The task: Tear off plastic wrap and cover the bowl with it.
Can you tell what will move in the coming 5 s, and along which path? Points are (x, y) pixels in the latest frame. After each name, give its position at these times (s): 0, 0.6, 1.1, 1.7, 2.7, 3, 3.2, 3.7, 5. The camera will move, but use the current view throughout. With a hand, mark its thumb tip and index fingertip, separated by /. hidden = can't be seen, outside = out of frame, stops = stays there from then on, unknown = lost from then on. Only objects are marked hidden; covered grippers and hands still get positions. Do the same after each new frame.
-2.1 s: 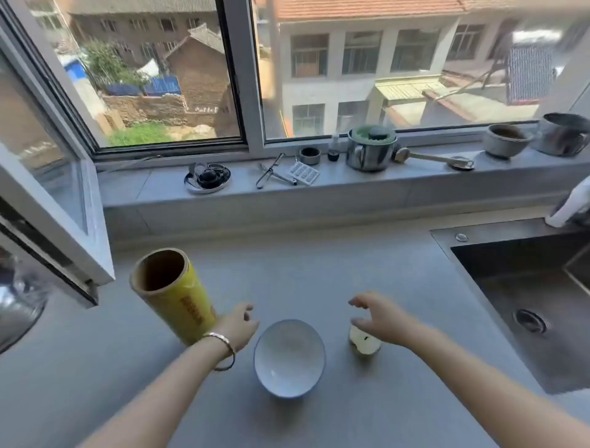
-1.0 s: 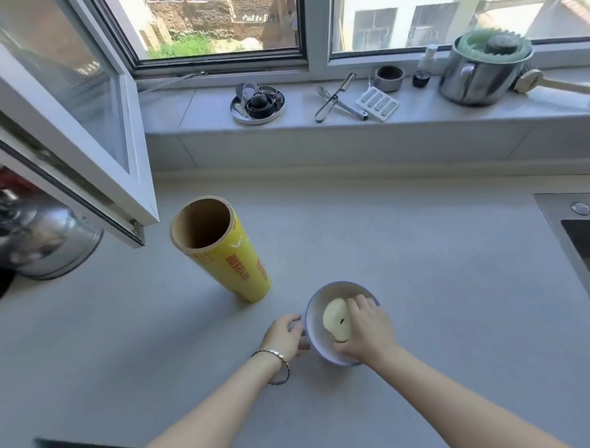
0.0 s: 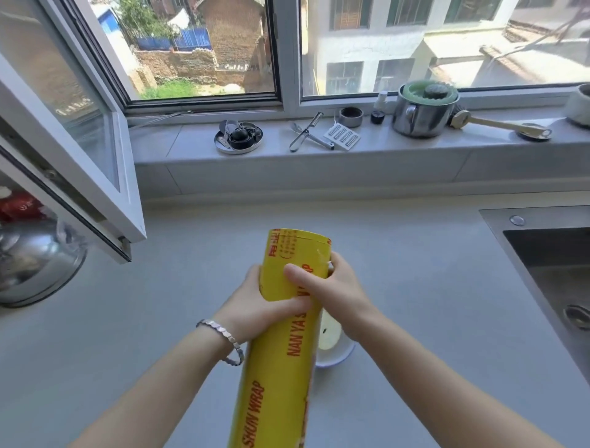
yellow plastic wrap roll: (281, 344) (303, 364) (302, 376) (297, 381) (297, 387) (292, 377) (294, 375) (298, 359) (294, 335)
clear plastic wrap sheet: hidden hidden hidden hidden (343, 332) (333, 301) (331, 300) (339, 293) (326, 301)
left hand: (313, 304)/(292, 267) (329, 364)/(310, 307) (327, 383)/(310, 323) (322, 379)/(297, 328) (331, 373)/(289, 325) (325, 347)/(276, 307) (329, 346)/(294, 327) (316, 367)/(299, 349) (315, 337)/(291, 326)
right hand: (281, 268)/(296, 252) (357, 301)/(360, 298) (368, 308)/(361, 311) (342, 304)/(348, 299) (323, 340)/(336, 348) (326, 315)/(326, 335) (324, 310)/(330, 330) (325, 302)/(332, 305) (309, 349)/(323, 359)

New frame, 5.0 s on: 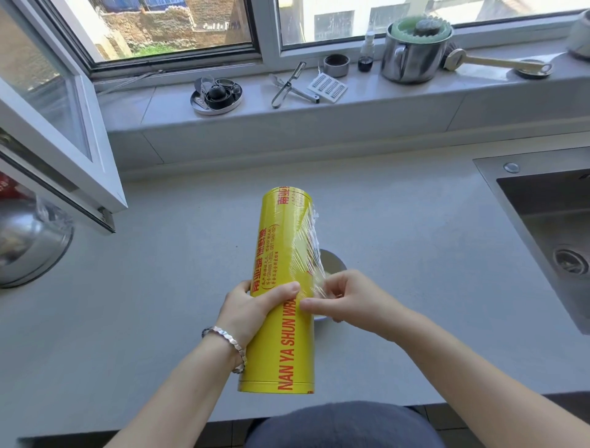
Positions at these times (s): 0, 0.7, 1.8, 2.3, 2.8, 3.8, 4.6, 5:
yellow plastic wrap roll: (282, 289) (277, 283) (269, 277) (271, 274) (292, 266) (318, 250) (322, 255) (324, 257)
clear plastic wrap sheet: (312, 254) (306, 259) (300, 269) (299, 260) (317, 257) (334, 290) (326, 296) (321, 303)
left hand: (301, 288)/(280, 282) (302, 282)/(276, 278) (288, 270)/(261, 270) (292, 266)/(260, 268) (300, 271)/(275, 256) (339, 276)/(306, 223) (329, 283)/(316, 226) (328, 286)/(319, 228)
right hand: (297, 301)/(311, 309) (293, 306)/(299, 299) (304, 299)/(313, 303) (314, 298)/(310, 319) (331, 265)/(334, 286) (347, 297)/(346, 308) (357, 267)/(355, 269) (337, 284)/(340, 287)

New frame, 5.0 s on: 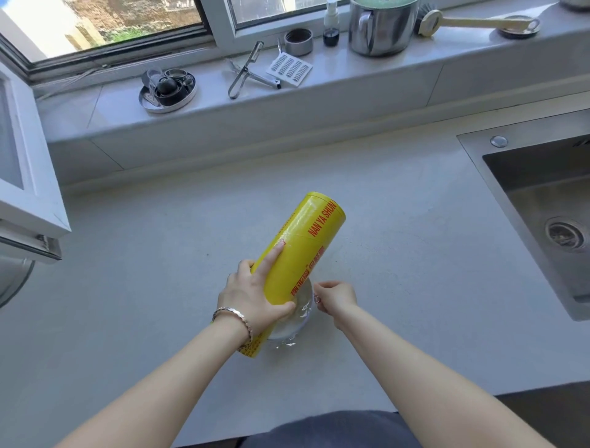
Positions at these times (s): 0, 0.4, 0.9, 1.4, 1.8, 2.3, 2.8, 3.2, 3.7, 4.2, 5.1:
white bowl with blue rim: (289, 310) (289, 310) (289, 310) (289, 310) (289, 310) (289, 310) (293, 324) (303, 313) stops
yellow plastic wrap roll: (289, 268) (288, 268) (276, 274) (245, 299) (218, 305) (215, 328) (227, 342) (236, 337) (233, 339) (236, 341) (229, 340)
clear plastic wrap sheet: (298, 309) (297, 310) (291, 313) (285, 309) (277, 305) (280, 310) (298, 312) (312, 308) (307, 315) stops
left hand: (296, 299)/(280, 237) (296, 299)/(278, 237) (288, 290)/(254, 246) (253, 297)/(212, 279) (243, 302)/(191, 279) (230, 314)/(200, 313) (253, 325)/(193, 302) (251, 309)/(201, 294) (252, 292)/(226, 247) (246, 253)/(250, 260) (239, 256)/(245, 264)
right hand: (312, 289)/(314, 293) (315, 289)/(305, 279) (308, 290)/(301, 304) (302, 294)/(299, 307) (306, 297)/(310, 312) (314, 296)/(317, 310) (340, 293)/(346, 309) (357, 291)/(351, 281) (244, 260)/(256, 273) (252, 252)/(260, 261) (259, 255)/(255, 266)

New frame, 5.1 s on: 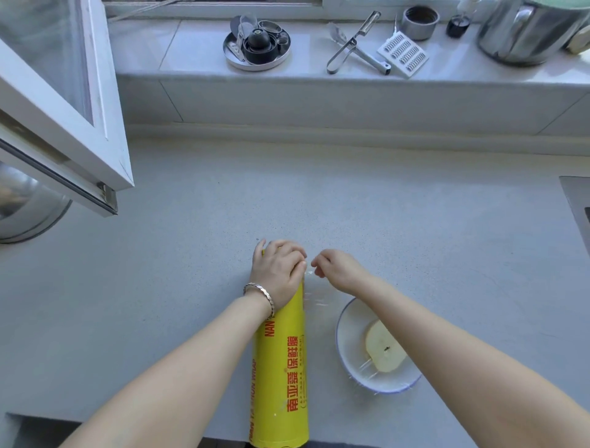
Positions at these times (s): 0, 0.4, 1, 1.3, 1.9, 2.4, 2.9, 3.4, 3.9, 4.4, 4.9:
clear plastic wrap sheet: (358, 334) (355, 345) (350, 342) (349, 341) (352, 346) (353, 346) (352, 346) (359, 345) stops
left hand: (307, 259)/(304, 265) (296, 267)/(253, 245) (296, 268)/(251, 246) (293, 268)/(250, 247) (294, 267)/(248, 248) (292, 269)/(249, 248) (292, 268)/(248, 248) (302, 298)/(247, 268) (296, 303)/(254, 293) stops
right hand: (321, 258)/(311, 267) (300, 293)/(304, 271) (302, 279)/(314, 288) (304, 282)/(306, 284) (299, 307)/(298, 305) (305, 299)/(312, 312) (316, 311)/(295, 321) (288, 327)/(301, 331) (302, 322)/(306, 330) (299, 359)/(297, 352) (302, 349)/(302, 368)

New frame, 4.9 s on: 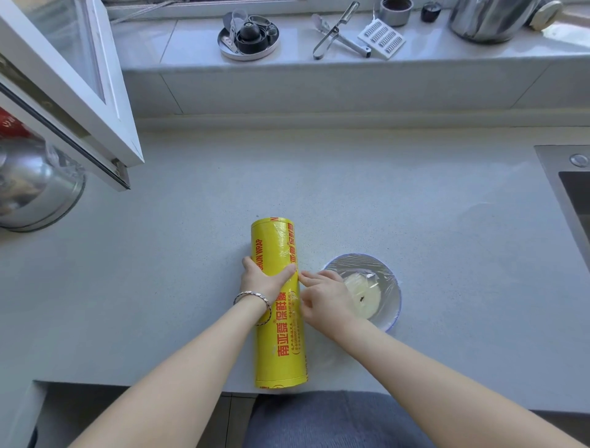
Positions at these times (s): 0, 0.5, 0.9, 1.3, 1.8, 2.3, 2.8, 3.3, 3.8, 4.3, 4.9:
yellow plastic wrap roll: (277, 301) (276, 301) (277, 301) (276, 302) (276, 301) (275, 301) (275, 300) (275, 301) (238, 266) (270, 261) (235, 207)
left hand: (295, 265)/(257, 260) (293, 265)/(256, 261) (293, 265)/(257, 262) (292, 265)/(257, 262) (293, 265)/(258, 261) (293, 264)/(257, 260) (292, 265)/(257, 262) (293, 265)/(256, 260) (235, 218)/(202, 235) (269, 197)/(235, 209) (262, 202)/(212, 188)
right hand: (302, 301)/(303, 319) (311, 320)/(302, 331) (293, 329)/(310, 342) (307, 323)/(313, 335) (308, 341)/(302, 347) (311, 345)/(315, 355) (291, 363)/(303, 365) (323, 369)/(322, 361) (332, 339)/(337, 339) (272, 260)/(283, 246) (355, 243)/(349, 243)

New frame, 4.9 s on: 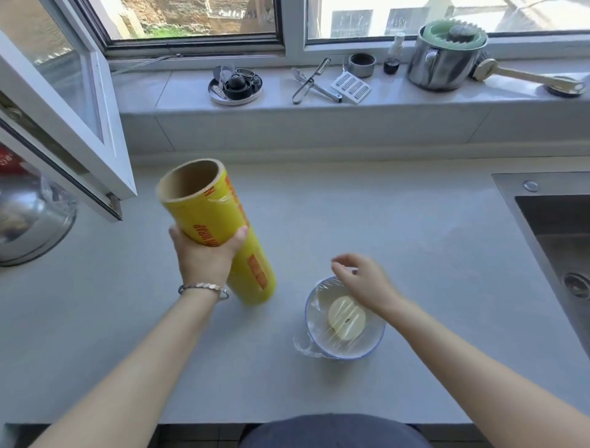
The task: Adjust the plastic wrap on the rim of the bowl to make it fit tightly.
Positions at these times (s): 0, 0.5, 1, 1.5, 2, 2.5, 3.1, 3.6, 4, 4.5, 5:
white bowl with blue rim: (345, 318) (345, 317) (333, 329) (328, 324) stops
yellow plastic wrap roll: (221, 234) (215, 224) (211, 220) stops
clear plastic wrap sheet: (340, 319) (340, 319) (330, 323) (326, 318) (329, 312) (329, 310) (327, 297) (324, 299) (325, 311) (332, 311) (337, 307)
left hand: (246, 228)/(200, 217) (241, 243)/(192, 245) (295, 315)/(295, 315) (293, 289)/(294, 294) (297, 277)/(295, 285) (305, 274)/(300, 284) (295, 260)/(298, 273) (288, 257)/(289, 269) (279, 289)/(281, 283) (350, 360)/(314, 275) (350, 360)/(319, 273)
right hand: (333, 264)/(329, 264) (368, 293)/(361, 291) (368, 325)/(368, 335) (327, 295)/(332, 292) (339, 283)/(344, 284) (332, 275)/(340, 285) (322, 268)/(346, 270) (325, 266)/(346, 271) (327, 275)/(341, 285) (348, 273)/(351, 282) (355, 281)/(355, 290)

